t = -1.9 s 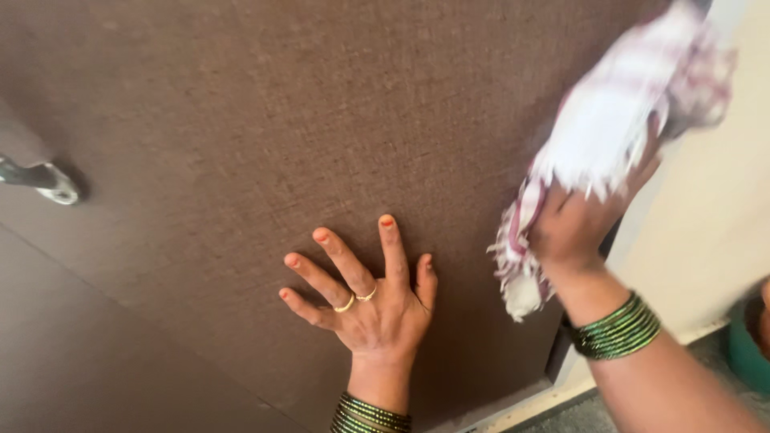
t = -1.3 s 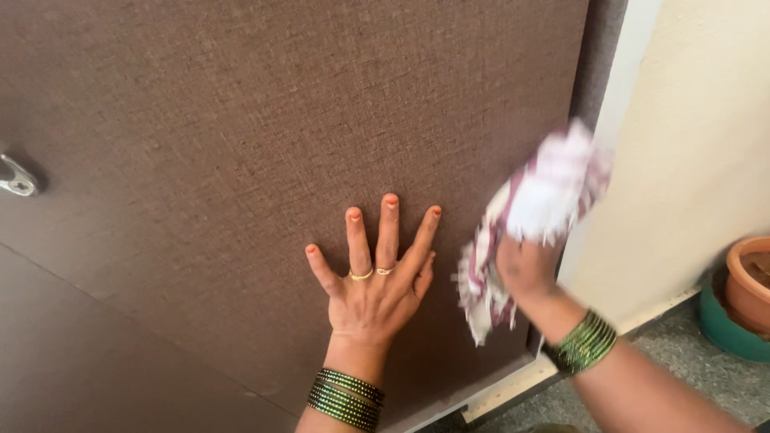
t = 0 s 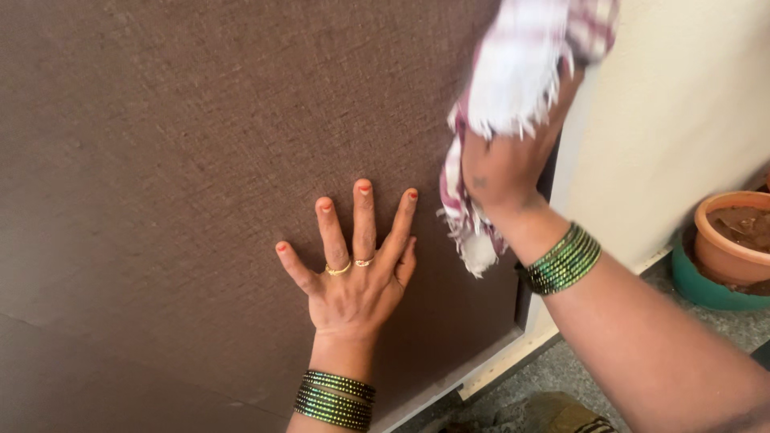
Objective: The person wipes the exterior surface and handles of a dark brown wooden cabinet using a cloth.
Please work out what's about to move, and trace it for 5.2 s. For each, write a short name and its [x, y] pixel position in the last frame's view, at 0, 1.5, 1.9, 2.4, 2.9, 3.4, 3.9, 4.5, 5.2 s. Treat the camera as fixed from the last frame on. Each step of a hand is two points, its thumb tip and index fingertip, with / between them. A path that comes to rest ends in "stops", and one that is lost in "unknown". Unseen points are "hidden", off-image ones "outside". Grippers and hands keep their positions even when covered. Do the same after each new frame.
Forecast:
white and maroon checked cloth: [515, 90] [560, 105] [561, 122] [541, 182] [540, 88] [546, 228] [533, 77] [542, 202] [534, 244]
left hand: [407, 237]/[407, 189] [397, 249]/[391, 201] [393, 260]/[383, 207] [493, 175]/[518, 119] [490, 183]/[523, 124] [494, 165]/[520, 116] [497, 176]/[529, 117] [499, 171]/[521, 119] [488, 174]/[510, 130]
right hand: [483, 100]/[525, 49] [523, 121]/[565, 66] [533, 129]/[546, 96] [520, 184]/[530, 151] [522, 89]/[532, 55] [521, 224]/[515, 204] [503, 92]/[505, 67] [515, 198]/[520, 168] [509, 250]/[507, 225]

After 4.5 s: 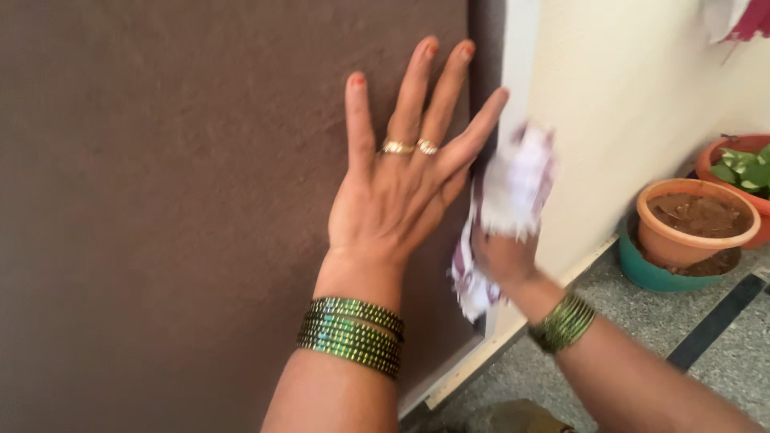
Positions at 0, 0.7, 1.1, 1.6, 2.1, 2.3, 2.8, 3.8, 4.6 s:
white and maroon checked cloth: [511, 198] [499, 246] [488, 173] [470, 294] [448, 345] [442, 352] [445, 357] [408, 371] [424, 356]
left hand: [468, 162]/[494, 98] [454, 166]/[481, 111] unknown
right hand: [482, 195]/[487, 161] [474, 253]/[471, 227] [474, 210]/[469, 170] [464, 314]/[465, 272] [455, 352]/[463, 299] [443, 348]/[457, 309] [435, 348]/[436, 333] [452, 350]/[443, 332] [443, 349]/[468, 324]

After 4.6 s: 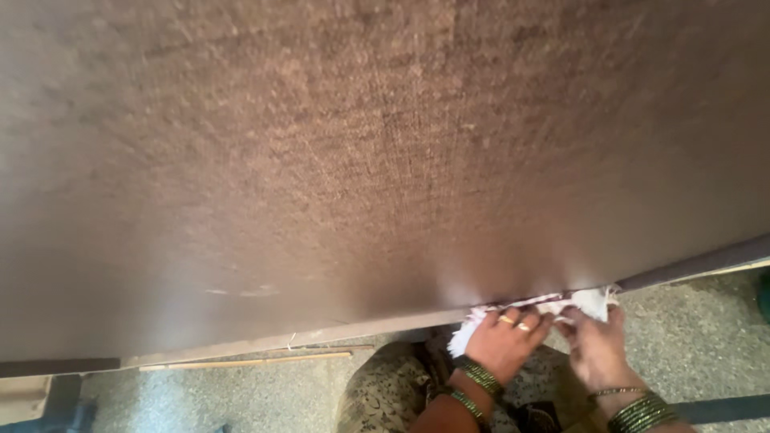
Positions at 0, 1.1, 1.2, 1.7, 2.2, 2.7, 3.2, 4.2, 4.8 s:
white and maroon checked cloth: [547, 308] [509, 320] [469, 326] [425, 336] [528, 332] [402, 342] [422, 333] [419, 326] [515, 322]
left hand: [522, 335]/[546, 308] [505, 357]/[523, 319] [489, 366]/[497, 325] [452, 358]/[443, 317] [513, 359]/[539, 319] [384, 366]/[418, 329] [385, 364]/[420, 323] [383, 342]/[425, 315] [479, 344]/[514, 317]
right hand: [569, 312]/[604, 302] [541, 334]/[563, 317] [503, 342]/[538, 320] [488, 343]/[484, 326] [556, 340]/[579, 323] [450, 352]/[448, 337] [478, 334]/[477, 312] [472, 336]/[469, 308] [574, 325]/[581, 304]

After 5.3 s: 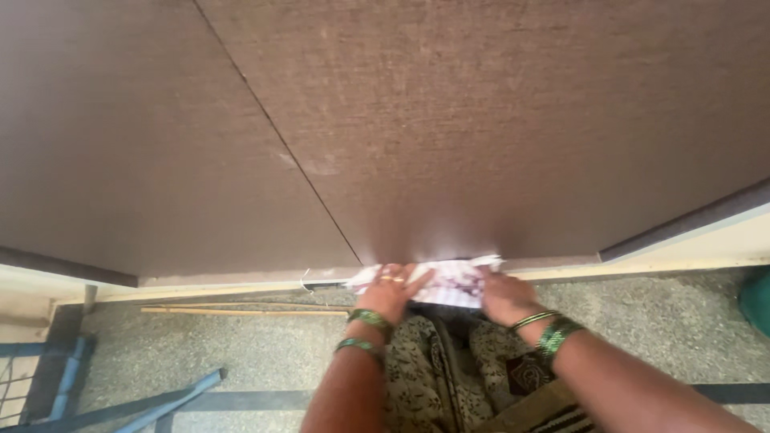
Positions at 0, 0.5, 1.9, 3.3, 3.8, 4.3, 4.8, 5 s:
white and maroon checked cloth: [436, 281] [442, 283] [550, 253] [567, 252] [495, 243] [492, 277] [505, 198] [489, 225]
left hand: [380, 303]/[434, 271] [404, 313]/[443, 271] [505, 251]/[504, 242] [523, 245]/[556, 238] [422, 257]/[451, 237] [432, 280]/[431, 288] [492, 232]/[488, 213] [483, 250]/[478, 231]
right hand: [490, 290]/[487, 267] [508, 280]/[492, 272] [612, 260]/[601, 252] [624, 242]/[624, 236] [520, 245]/[564, 231] [515, 276]/[535, 275] [512, 233]/[512, 202] [501, 263]/[497, 227]

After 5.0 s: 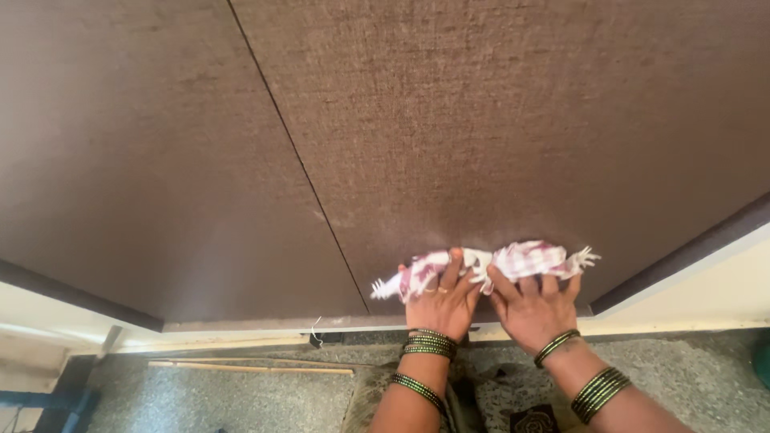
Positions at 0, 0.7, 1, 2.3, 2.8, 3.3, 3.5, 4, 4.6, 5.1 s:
white and maroon checked cloth: [484, 265] [411, 263] [386, 270] [489, 298] [600, 226] [552, 297] [544, 302] [544, 243] [455, 286] [401, 265]
left hand: [478, 288]/[473, 271] [416, 272]/[402, 270] [393, 275]/[380, 274] [471, 309]/[472, 300] [507, 210]/[572, 204] [505, 311]/[517, 290] [509, 325]/[510, 294] [526, 271]/[531, 234] [445, 297]/[435, 280] [411, 269]/[389, 253]
right hand: [495, 300]/[491, 267] [458, 297]/[446, 270] [449, 293]/[409, 285] [518, 317]/[516, 302] [602, 232]/[652, 234] [574, 300]/[615, 286] [578, 305]/[604, 292] [548, 231]/[603, 228] [493, 288]/[499, 265] [422, 269]/[414, 257]

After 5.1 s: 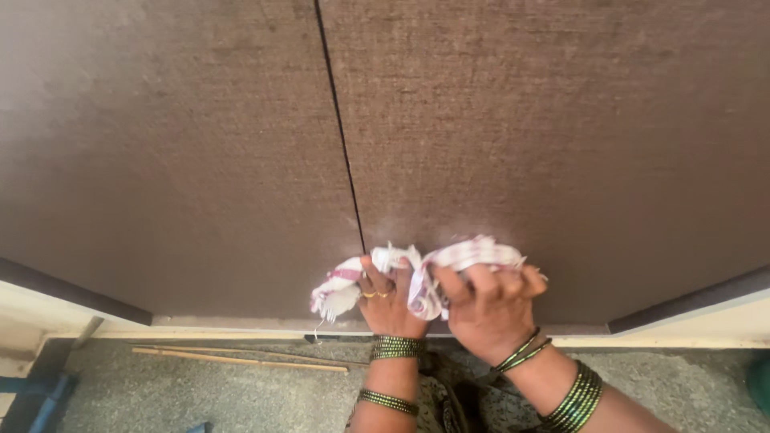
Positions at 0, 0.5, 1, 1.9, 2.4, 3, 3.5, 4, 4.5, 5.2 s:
white and maroon checked cloth: [419, 274] [388, 298] [324, 274] [264, 317] [253, 305] [136, 310] [219, 296] [40, 298] [134, 263] [107, 318]
left hand: [426, 277]/[403, 259] [397, 294]/[386, 284] [353, 260]/[317, 253] [246, 325]/[264, 301] [286, 287]/[263, 305] [151, 299]/[135, 294] [277, 278]/[244, 281] [120, 284]/[87, 284] [214, 254]/[167, 246] [133, 299]/[122, 301]
right hand: [444, 282]/[438, 270] [435, 310]/[407, 287] [363, 284]/[329, 263] [349, 335]/[296, 324] [324, 284]/[278, 261] [337, 303]/[299, 285] [343, 299]/[305, 278] [339, 301]/[302, 282] [278, 267]/[229, 239] [269, 266]/[212, 222]

